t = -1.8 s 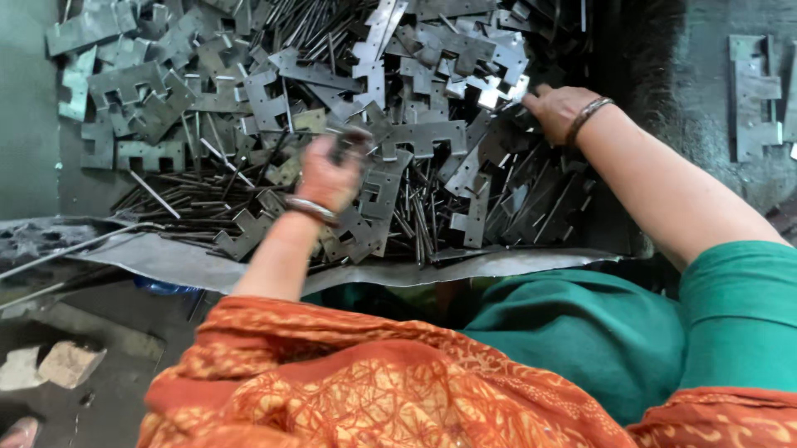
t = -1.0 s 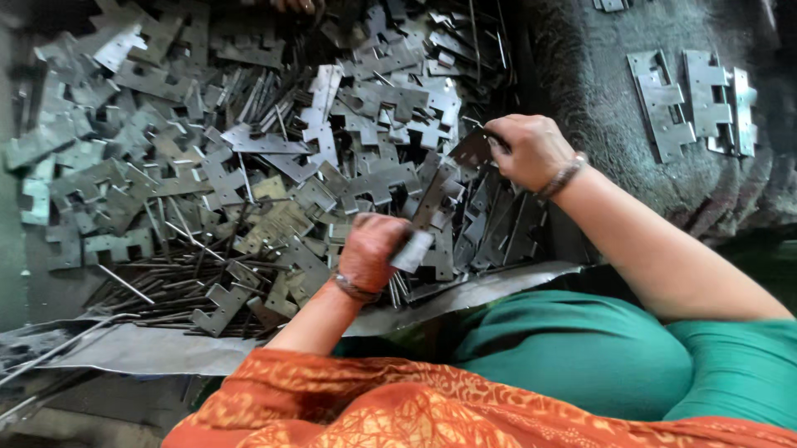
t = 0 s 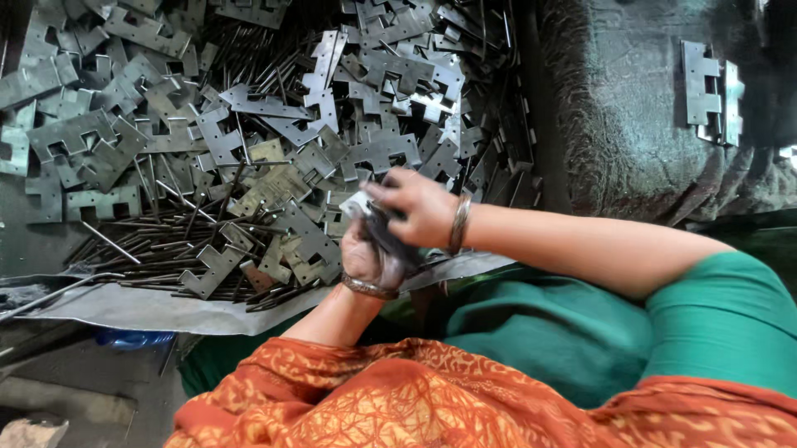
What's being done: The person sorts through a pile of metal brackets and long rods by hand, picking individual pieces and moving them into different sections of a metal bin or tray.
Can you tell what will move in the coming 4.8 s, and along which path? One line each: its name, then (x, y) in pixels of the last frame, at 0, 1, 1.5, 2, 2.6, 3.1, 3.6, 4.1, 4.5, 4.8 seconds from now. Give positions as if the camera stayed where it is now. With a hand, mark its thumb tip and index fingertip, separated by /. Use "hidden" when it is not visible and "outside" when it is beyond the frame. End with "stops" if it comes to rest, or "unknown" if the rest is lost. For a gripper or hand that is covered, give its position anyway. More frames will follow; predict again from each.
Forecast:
notched steel hinge plate: (374, 221) (629, 67) (606, 95) (606, 95) (606, 95) hidden hidden hidden hidden hidden
notched steel hinge plate: (394, 231) (640, 67) (623, 94) (623, 94) (623, 94) hidden hidden hidden hidden hidden
notched steel hinge plate: hidden (311, 135) (283, 152) (387, 249) (314, 201) (368, 174) (699, 59) (624, 90) stops
notched steel hinge plate: hidden hidden (434, 132) (455, 139) (447, 142) (385, 164) (712, 60) (639, 89) stops
notched steel hinge plate: hidden hidden hidden hidden hidden hidden (323, 245) (408, 221) (436, 167) (373, 248)
left hand: (358, 207)/(386, 190) (338, 192)/(327, 168) (255, 154)/(245, 141) (379, 243)/(387, 239) (327, 188)/(340, 183) (386, 203)/(379, 172) (326, 200)/(327, 185) (380, 174)/(382, 172) (357, 168)/(330, 140) (357, 166)/(345, 153)
right hand: (392, 221)/(364, 183) (635, 113)/(655, 51) (430, 185)/(427, 139) (491, 124)/(491, 109) (467, 171)/(458, 140) (435, 184)/(412, 150) (670, 92)/(684, 46) (418, 198)/(402, 168) (472, 171)/(467, 151) (402, 214)/(402, 197)

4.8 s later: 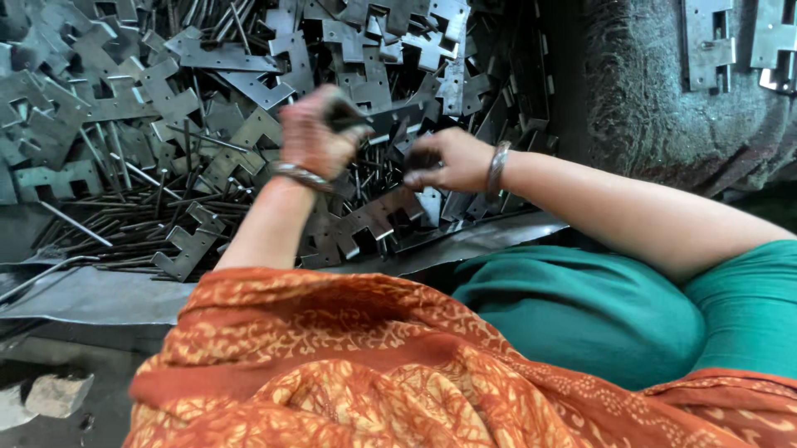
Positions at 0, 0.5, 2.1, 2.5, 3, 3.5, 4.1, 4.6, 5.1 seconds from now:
notched steel hinge plate: (380, 218) (424, 172) stops
notched steel hinge plate: (389, 122) (248, 118) hidden hidden (484, 99) (403, 131) (412, 157) (431, 128) (754, 24)
notched steel hinge plate: hidden (414, 119) hidden hidden (503, 86) (424, 120) (427, 143) (451, 115) (774, 21)
notched steel hinge plate: hidden hidden hidden hidden (401, 176) (391, 170) (386, 169) (400, 203) (394, 208)
left hand: (362, 126)/(348, 111) (318, 133)/(312, 108) (396, 201)/(399, 175) (385, 202)/(398, 184) (417, 155)/(424, 128) (438, 180)/(425, 149) (426, 181)/(399, 149) (381, 206)/(397, 192) (398, 212)/(409, 199)
right hand: (412, 181)/(412, 161) (430, 154)/(436, 118) (734, 12)/outside (734, 21)/(738, 20) (514, 96)/(502, 38) (447, 131)/(441, 86) (447, 150)/(436, 124) (477, 142)/(458, 96) (733, 10)/outside

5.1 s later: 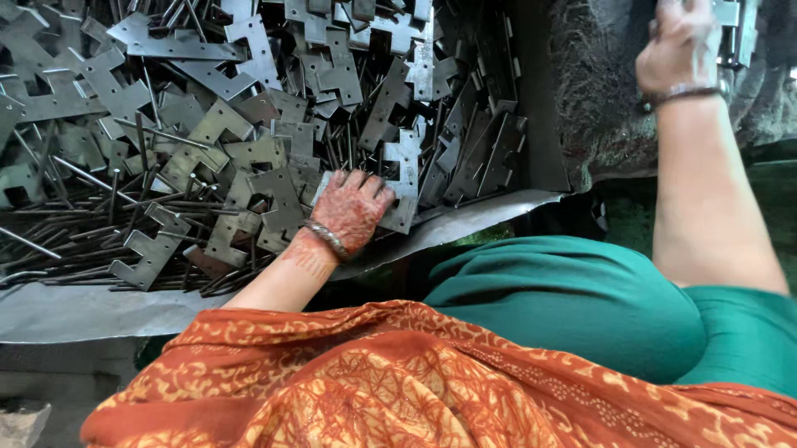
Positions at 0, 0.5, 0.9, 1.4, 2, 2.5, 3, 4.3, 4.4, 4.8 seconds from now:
notched steel hinge plate: (691, 25) (646, 25) (646, 25) hidden hidden hidden hidden hidden hidden hidden
notched steel hinge plate: (707, 22) (664, 21) (664, 21) hidden hidden hidden hidden hidden hidden hidden
notched steel hinge plate: (367, 203) (227, 155) (223, 185) (342, 201) (490, 44) outside (644, 4) hidden hidden hidden
notched steel hinge plate: hidden hidden (410, 96) (396, 198) (514, 29) outside (662, 1) hidden hidden hidden
notched steel hinge plate: hidden hidden hidden hidden hidden (253, 223) (305, 157) (331, 166) (337, 176) (409, 95)
notched steel hinge plate: hidden hidden hidden hidden hidden hidden hidden (352, 111) (358, 179) (425, 76)
left hand: (372, 207)/(382, 193) (223, 125)/(223, 109) (243, 163)/(233, 140) (340, 182)/(369, 171) (330, 213)/(298, 151) (291, 186)/(294, 176) (305, 185)/(325, 157) (322, 148)/(348, 142) (331, 147)/(363, 139) (314, 194)/(282, 153)
right hand: (672, 13)/outside (456, 121)/(463, 102) (470, 99)/(462, 70) (427, 145)/(388, 155) (547, 57)/(532, 25) outside (447, 177)/(424, 173) (373, 139)/(352, 89) (372, 179)/(334, 138) (435, 98)/(420, 59)

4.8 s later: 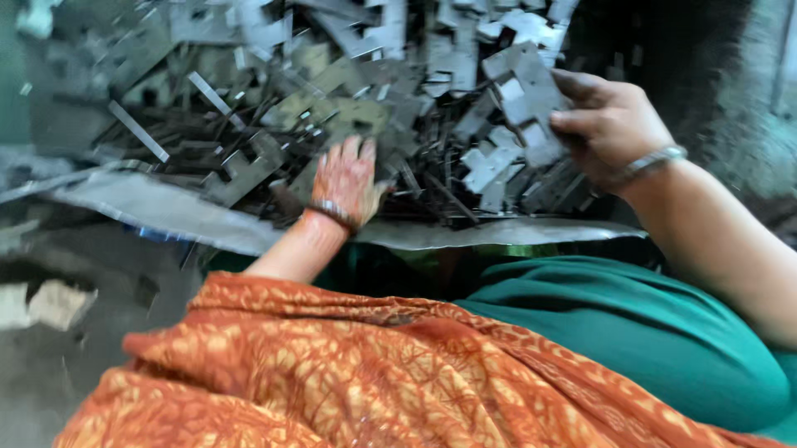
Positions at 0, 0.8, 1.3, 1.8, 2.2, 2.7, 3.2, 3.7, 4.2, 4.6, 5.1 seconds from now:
notched steel hinge plate: hidden (413, 151) (364, 93) (443, 203) (361, 155) (421, 158) (712, 51) (674, 57) outside (784, 60) hidden
notched steel hinge plate: hidden hidden hidden hidden (479, 119) (443, 171) (748, 48) (710, 48) outside outside hidden
notched steel hinge plate: hidden hidden hidden hidden hidden hidden hidden hidden (268, 113) (234, 90) (393, 186)
notched steel hinge plate: hidden hidden hidden hidden hidden hidden (490, 175) (490, 175) (490, 175) (490, 144) (476, 133)
left hand: (386, 184)/(368, 137) (336, 164)/(340, 126) (374, 107)/(364, 46) (444, 210)/(454, 205) (381, 144)/(391, 124) (429, 152)/(441, 146) (374, 209)/(407, 150) (397, 157)/(400, 137) (268, 120)/(261, 96) (304, 129)/(310, 109) (396, 194)/(411, 187)
right hand: (544, 118)/(536, 76) (715, 57)/(712, 27) (502, 187)/(466, 169) (502, 185)/(470, 177) (503, 135)/(474, 108) (450, 188)/(423, 132) (718, 61)/outside (687, 93)/(711, 32) (745, 75)/(765, 15) (490, 191)/(453, 174) (508, 140)/(486, 114)

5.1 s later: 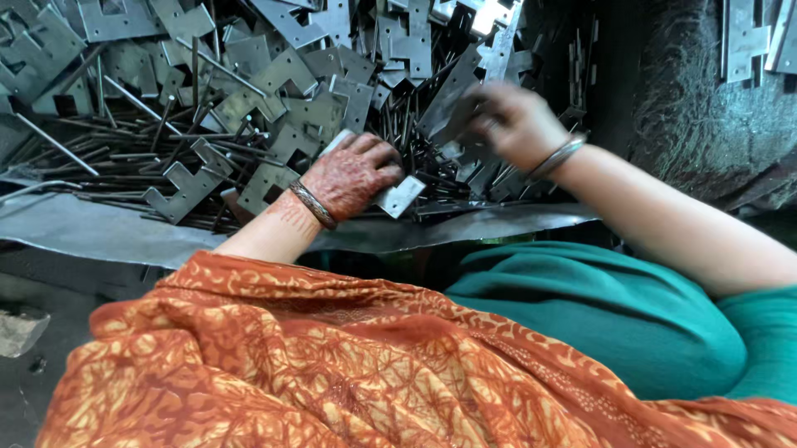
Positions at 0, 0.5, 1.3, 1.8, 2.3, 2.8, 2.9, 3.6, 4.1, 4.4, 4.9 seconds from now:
notched steel hinge plate: (374, 174) (381, 136) hidden hidden hidden hidden hidden hidden hidden hidden hidden
notched steel hinge plate: (456, 118) (477, 89) hidden hidden hidden hidden hidden hidden hidden hidden hidden
notched steel hinge plate: hidden hidden (344, 101) (388, 159) (329, 159) (228, 102) (367, 162) (383, 127) (674, 7) hidden hidden
notched steel hinge plate: (465, 98) (465, 98) (465, 98) (460, 64) (483, 112) (516, 81) (501, 93) (406, 128) (690, 5) hidden hidden
left hand: (377, 182)/(392, 174) (365, 131)/(385, 113) (359, 165)/(351, 107) (390, 172)/(405, 156) (313, 130)/(316, 111) (297, 155)/(287, 88) (373, 167)/(384, 148) (382, 110)/(415, 105) (322, 214)/(296, 156) (323, 202)/(297, 154) (325, 186)/(308, 161)
right hand: (489, 125)/(466, 98) (488, 121)/(488, 41) (772, 9)/outside (486, 105)/(459, 86) (501, 107)/(486, 110) (524, 98)/(518, 55) (509, 105)/(500, 75) (435, 157)/(412, 96) outside unknown

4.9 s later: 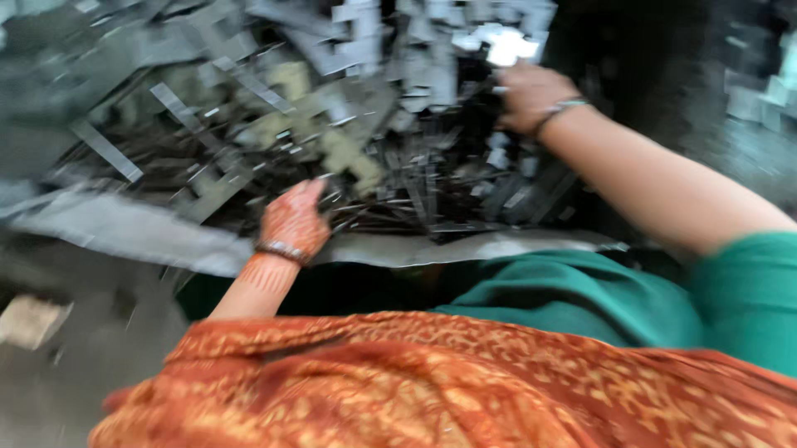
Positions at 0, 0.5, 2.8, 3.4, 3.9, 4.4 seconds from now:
notched steel hinge plate: (318, 197) (217, 191) hidden hidden hidden hidden
notched steel hinge plate: (508, 50) (487, 119) hidden hidden hidden hidden
notched steel hinge plate: hidden hidden (339, 142) (229, 94) (331, 160) (282, 167)
notched steel hinge plate: hidden hidden hidden (538, 73) (469, 138) (456, 115)
left hand: (334, 205)/(317, 180) (208, 190)/(211, 180) (363, 179)/(358, 156) (233, 144)/(233, 130) (317, 180)/(322, 141) (254, 164)/(299, 133)
right hand: (505, 124)/(512, 84) (509, 138)/(513, 133) (582, 58)/(581, 55) (537, 117)/(549, 73) (510, 144)/(482, 127) (473, 134)/(460, 93)

